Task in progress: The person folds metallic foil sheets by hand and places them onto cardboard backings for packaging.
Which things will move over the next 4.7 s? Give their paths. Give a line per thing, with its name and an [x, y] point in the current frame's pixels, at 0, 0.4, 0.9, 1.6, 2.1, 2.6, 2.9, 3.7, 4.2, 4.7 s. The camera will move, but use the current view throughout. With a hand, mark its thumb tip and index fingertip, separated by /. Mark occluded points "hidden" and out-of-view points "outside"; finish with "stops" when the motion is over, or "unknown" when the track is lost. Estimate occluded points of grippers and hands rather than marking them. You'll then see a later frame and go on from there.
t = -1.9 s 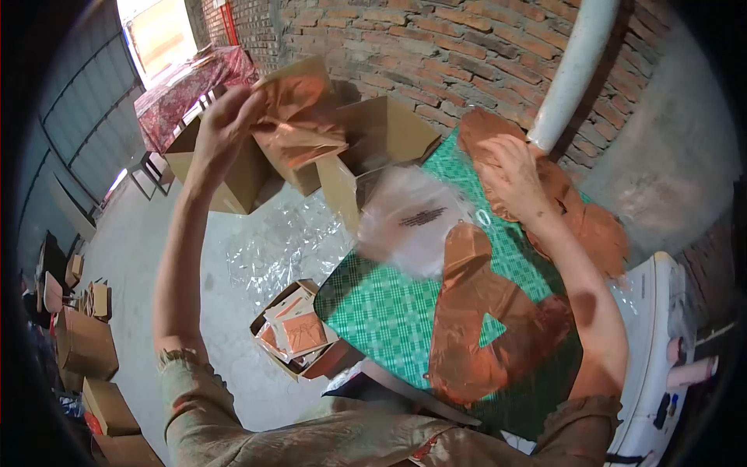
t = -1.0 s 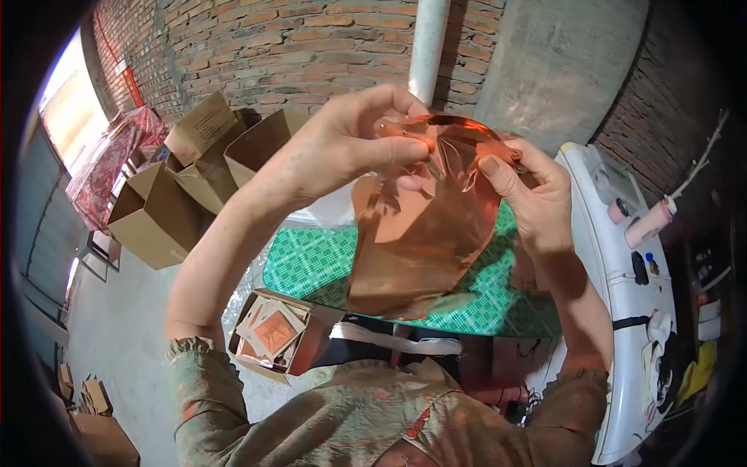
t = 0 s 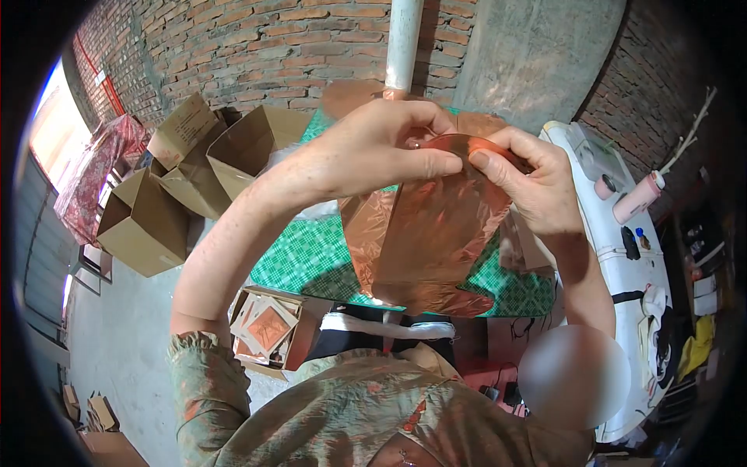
copper foil balloon sheet: [430, 222] [445, 206] [468, 175] [443, 185] [384, 172] [390, 193] [397, 224] stops
left hand: [455, 164]/[455, 147] [454, 142]/[444, 144] [453, 96]/[441, 101] [410, 42]/[430, 27] [349, 62]/[366, 53] [335, 229]/[340, 221] [361, 283]/[366, 276] [356, 298]/[359, 274] [360, 299]/[360, 283] [360, 298]/[360, 282]
right hand: [474, 157]/[469, 158] [494, 146]/[488, 148] [468, 216]/[470, 196] [456, 199]/[424, 214] [438, 234]/[426, 230] [453, 147]/[459, 149] [415, 163]/[414, 160] [414, 170]/[413, 170] [410, 173]/[409, 171] [408, 174]/[405, 171]

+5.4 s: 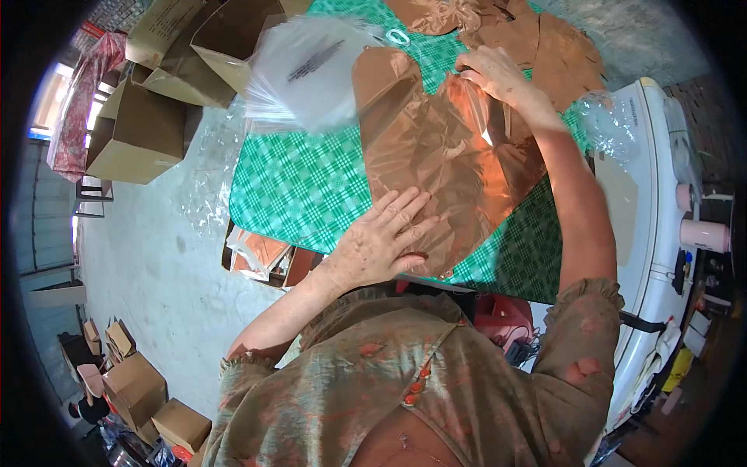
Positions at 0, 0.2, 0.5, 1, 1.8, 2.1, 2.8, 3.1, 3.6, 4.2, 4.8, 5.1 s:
copper foil balloon sheet: hidden hidden hidden hidden hidden hidden [556, 82] [549, 46] [516, 71] [515, 73] [506, 47] [472, 31]
crinkled copper foil balloon sheet: hidden hidden hidden hidden hidden hidden hidden [551, 53] [516, 75] [523, 88] [548, 34] [565, 51]
left hand: [423, 262]/[436, 215] [423, 262]/[437, 215] [422, 261]/[436, 215] [423, 262]/[436, 217] [471, 174]/[472, 125] [470, 176]/[475, 132] [474, 180]/[476, 128] [485, 150]/[475, 124] [514, 72]/[520, 93] [513, 38]/[522, 60] [480, 44]/[477, 58] [451, 15]/[452, 20]
right hand: [462, 71]/[461, 66] [461, 73]/[459, 66] [461, 73]/[458, 63] [462, 139]/[465, 105] [465, 138]/[466, 105] [535, 107]/[555, 89] [549, 80]/[551, 78] [564, 68]/[569, 67] [531, 91]/[533, 87] [555, 63]/[526, 63] [547, 24]/[548, 34] [592, 28]/[594, 33]

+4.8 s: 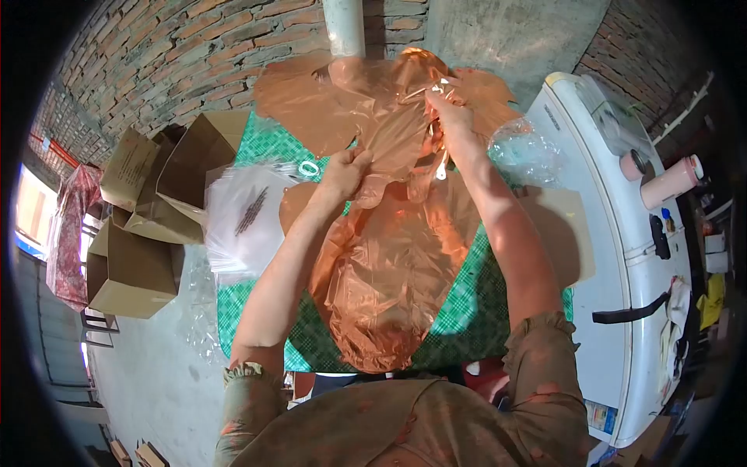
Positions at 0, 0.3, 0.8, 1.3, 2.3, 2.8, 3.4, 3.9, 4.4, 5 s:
copper foil balloon sheet: [394, 140] [361, 140] [216, 213] [213, 301] [274, 373] [336, 325] [392, 296] [389, 291] [389, 287] [392, 285]
crinkled copper foil balloon sheet: [434, 99] [463, 101] [471, 77] [467, 106] [435, 120] [435, 120] [435, 120] hidden hidden hidden
left hand: [369, 152]/[373, 165] [323, 150]/[331, 149] [164, 260]/[141, 245] [162, 280]/[148, 265] [210, 375]/[212, 341] [239, 351]/[246, 352] [355, 377]/[357, 385] [353, 371]/[366, 383] [351, 370]/[360, 373] [352, 374]/[351, 374]
right hand: [425, 94]/[431, 102] [475, 64]/[480, 67] [492, 44]/[493, 43] [472, 84]/[475, 82] [320, 322]/[304, 277] [435, 198]/[421, 189] [392, 184]/[402, 180] [397, 169]/[400, 165] stops

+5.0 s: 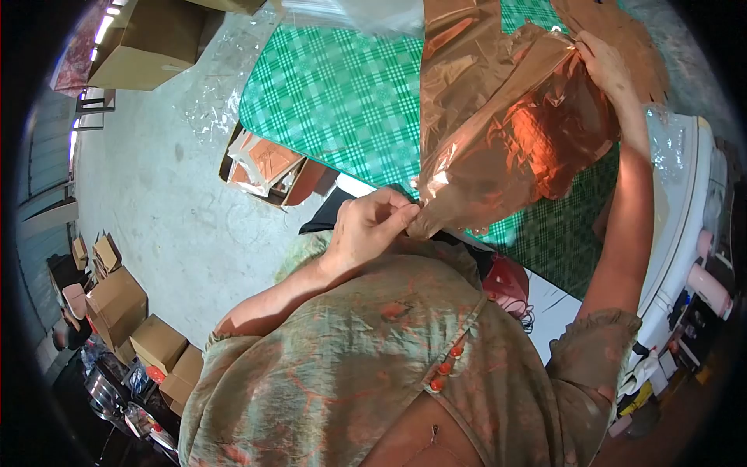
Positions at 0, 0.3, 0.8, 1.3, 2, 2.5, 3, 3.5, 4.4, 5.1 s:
copper foil balloon sheet: [516, 138] [516, 137] [516, 139] [515, 132] [527, 129] [526, 123] [521, 122] [528, 127] [522, 135] [506, 138]
left hand: [410, 210]/[404, 209] [408, 198]/[405, 176] [414, 199]/[411, 175] [414, 192]/[409, 179] [452, 197]/[476, 143] [448, 200]/[470, 143] [447, 198]/[469, 142] [446, 197]/[468, 143] [444, 193]/[468, 141] [404, 160]/[415, 143]
right hand: [576, 40]/[577, 39] [576, 41]/[576, 40] [576, 40]/[576, 39] [572, 39]/[570, 39] [571, 40]/[568, 41] [564, 32]/[563, 33] [556, 32]/[554, 32] [534, 65]/[536, 41] [524, 71]/[532, 37] [509, 91]/[516, 57]

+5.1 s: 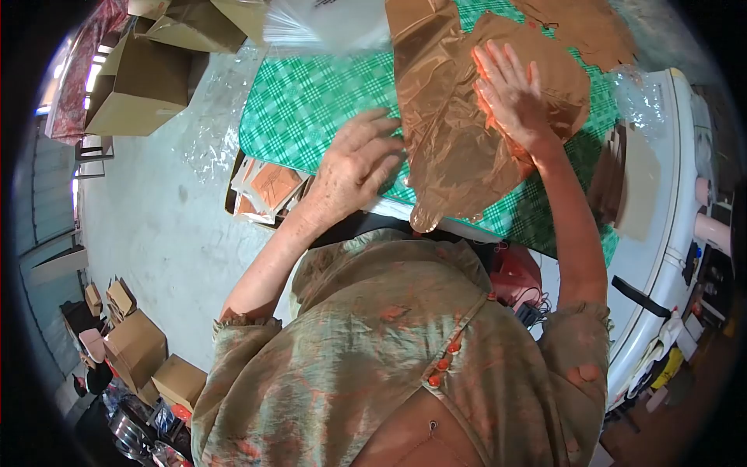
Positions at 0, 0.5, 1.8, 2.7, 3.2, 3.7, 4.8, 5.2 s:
copper foil letter-shaped balloon: [425, 41] [425, 41] [425, 41] [421, 32] [475, 32] [497, 61] [508, 66] [508, 61]
copper foil balloon sheet: [484, 128] [492, 123] [494, 124] [491, 121] [508, 119] [504, 125] stops
left hand: [393, 162]/[399, 145] [411, 174]/[416, 147] [439, 126]/[446, 95] [422, 71]/[412, 58] [482, 72]/[482, 57] [454, 63]/[469, 34] [496, 83]/[497, 39] [497, 88]/[497, 44]
right hand: [479, 84]/[479, 52] [477, 84]/[479, 50] [472, 92]/[474, 55] [471, 91]/[475, 55] [477, 96]/[480, 71] [474, 94]/[473, 65] [475, 91]/[477, 61] [482, 95]/[483, 67]

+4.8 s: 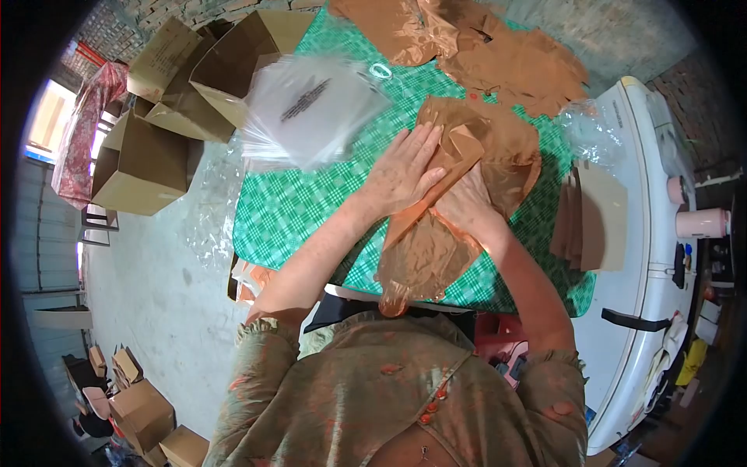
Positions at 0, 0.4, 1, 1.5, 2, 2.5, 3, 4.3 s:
copper foil letter-shaped balloon: [455, 146] [456, 141] [454, 143] [454, 147] [449, 129] [438, 164] [431, 175] [432, 180]
left hand: [439, 172]/[436, 129] [441, 176]/[437, 133] [441, 173]/[438, 132] [442, 176]/[444, 137] [446, 183]/[447, 142] [445, 191]/[444, 146] [411, 261]/[422, 215] [427, 226]/[425, 182]
right hand: [424, 183]/[423, 152] [431, 184]/[429, 157] [435, 182]/[436, 146] [423, 247]/[426, 213] [455, 156]/[452, 129] [444, 153]/[441, 122] [440, 155]/[441, 121] [435, 136]/[432, 109]

